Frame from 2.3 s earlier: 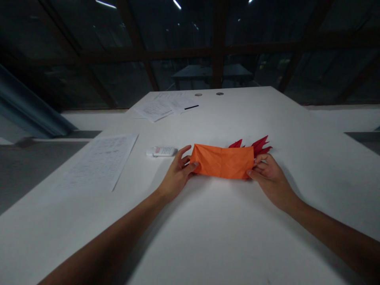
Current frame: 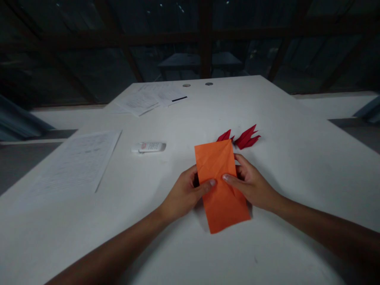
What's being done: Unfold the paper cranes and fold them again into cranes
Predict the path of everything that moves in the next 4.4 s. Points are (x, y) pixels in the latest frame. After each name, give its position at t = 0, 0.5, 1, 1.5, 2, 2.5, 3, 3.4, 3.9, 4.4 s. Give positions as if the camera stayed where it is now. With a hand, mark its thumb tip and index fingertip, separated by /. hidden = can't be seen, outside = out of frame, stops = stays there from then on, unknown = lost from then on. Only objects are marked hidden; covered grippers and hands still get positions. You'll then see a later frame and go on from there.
orange origami paper: (221, 185) (220, 184) (216, 177) (215, 177) (215, 158) (213, 158) (222, 160) (215, 169) (213, 175) (211, 171)
left hand: (218, 182)/(219, 168) (211, 173)/(211, 163) (200, 179)/(207, 162) (207, 177)/(206, 164) (209, 176)/(210, 171) (205, 170)/(200, 153) (213, 189)/(217, 172) (199, 170)/(193, 158) (215, 191)/(212, 179) (215, 188)/(213, 178)
right hand: (223, 175)/(221, 159) (227, 171)/(223, 151) (231, 175)/(220, 163) (227, 177)/(221, 158) (229, 174)/(223, 176) (230, 165)/(228, 156) (229, 172)/(232, 149) (235, 166)/(232, 165) (234, 163)/(228, 157) (242, 173)/(224, 166)

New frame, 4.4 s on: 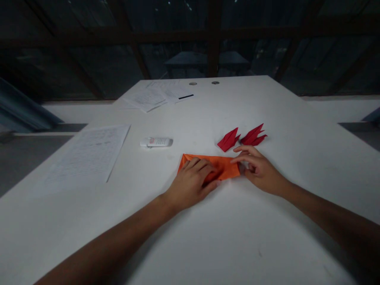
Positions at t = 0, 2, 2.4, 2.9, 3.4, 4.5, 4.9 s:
orange origami paper: (216, 167) (210, 162) (215, 165) (219, 156) (222, 159) (228, 168) (223, 169)
left hand: (220, 183)/(218, 174) (191, 150)/(194, 152) (196, 156)/(202, 153) (211, 168)/(214, 164) (217, 171)/(216, 167) (214, 171)/(209, 154) (225, 182)/(220, 174)
right hand: (246, 171)/(229, 162) (234, 174)/(228, 151) (234, 179)/(221, 173) (234, 174)/(227, 170) (235, 168)/(234, 158) (230, 171)/(229, 173) (228, 174)/(219, 177)

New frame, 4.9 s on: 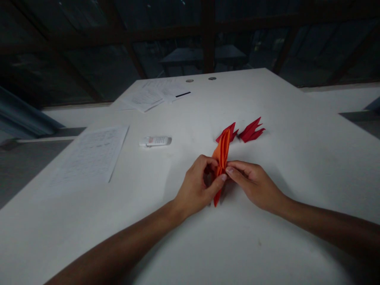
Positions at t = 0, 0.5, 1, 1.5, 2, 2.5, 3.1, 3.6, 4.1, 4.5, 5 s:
orange origami paper: (221, 164) (223, 166) (225, 166) (220, 161) (223, 164) (223, 169) (221, 171) stops
left hand: (224, 177)/(219, 170) (219, 173)/(219, 166) (215, 174)/(220, 154) (218, 174)/(217, 173) (218, 176)/(220, 173) (209, 168)/(211, 168) (202, 166)/(210, 165) (210, 173)/(217, 166) (215, 183)/(224, 169) (222, 190)/(219, 175) (221, 189)/(218, 179)
right hand: (226, 169)/(218, 172) (225, 169)/(219, 168) (228, 165)/(229, 162) (230, 167)/(232, 157) (231, 167)/(230, 160) (236, 159)/(232, 153) (240, 166)/(229, 169) (232, 167)/(231, 168) (234, 163)/(229, 161) (241, 173)/(226, 168) (230, 171)/(225, 171)

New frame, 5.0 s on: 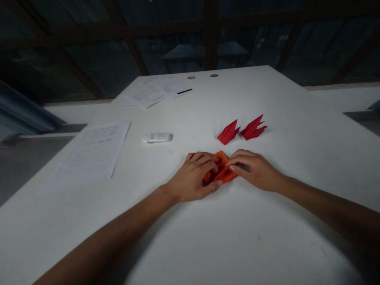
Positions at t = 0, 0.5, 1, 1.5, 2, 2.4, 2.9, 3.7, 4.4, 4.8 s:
left hand: (221, 185)/(218, 175) (214, 172)/(219, 159) (207, 170)/(216, 165) (214, 173)/(217, 171) (213, 171)/(219, 165) (212, 171)/(218, 169) (216, 181)/(215, 169) (216, 178)/(223, 164) (221, 186)/(222, 169) (217, 176)/(223, 165)
right hand: (231, 167)/(226, 168) (224, 183)/(226, 182) (225, 183)/(230, 179) (223, 188)/(222, 179) (223, 190)/(219, 184) (221, 197)/(216, 183) (222, 191)/(218, 184) (231, 181)/(224, 181) (224, 184)/(223, 181) (222, 189)/(221, 179)

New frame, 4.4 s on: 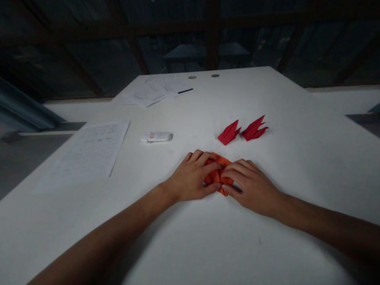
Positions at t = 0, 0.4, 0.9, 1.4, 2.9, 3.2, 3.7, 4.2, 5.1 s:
left hand: (221, 187)/(223, 170) (217, 178)/(224, 165) (212, 168)/(217, 152) (209, 166)/(214, 150) (217, 179)/(220, 165) (217, 178)/(220, 165) (217, 176)/(224, 165) (218, 176)/(226, 161) (217, 175)/(221, 161)
right hand: (224, 185)/(223, 182) (222, 190)/(222, 180) (223, 191)/(220, 182) (224, 191)/(217, 186) (228, 179)/(225, 177) (228, 179)/(227, 179) (229, 179)/(227, 178) (228, 179)/(224, 173) (228, 181)/(228, 182)

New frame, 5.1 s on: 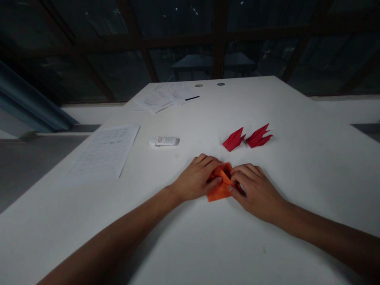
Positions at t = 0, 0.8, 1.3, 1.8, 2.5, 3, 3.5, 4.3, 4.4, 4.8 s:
orange origami paper: (222, 182) (222, 181) (223, 182) (223, 181) (223, 178) (224, 166) (230, 166) (231, 168) (230, 169) (228, 174)
left hand: (222, 180)/(226, 167) (219, 175)/(225, 164) (222, 184)/(224, 170) (222, 182)/(219, 178) (220, 177)/(221, 169) (217, 174)/(219, 175) (214, 177)/(219, 179) (222, 168)/(226, 161) (223, 160)/(224, 146) (225, 173)/(226, 143)
right hand: (232, 186)/(232, 187) (231, 187)/(227, 179) (231, 188)/(224, 179) (232, 187)/(235, 189) (234, 180)/(235, 173) (236, 171)/(236, 161) (241, 180)/(236, 185) (235, 174)/(233, 172) (237, 171)/(232, 162) (241, 173)/(237, 161)

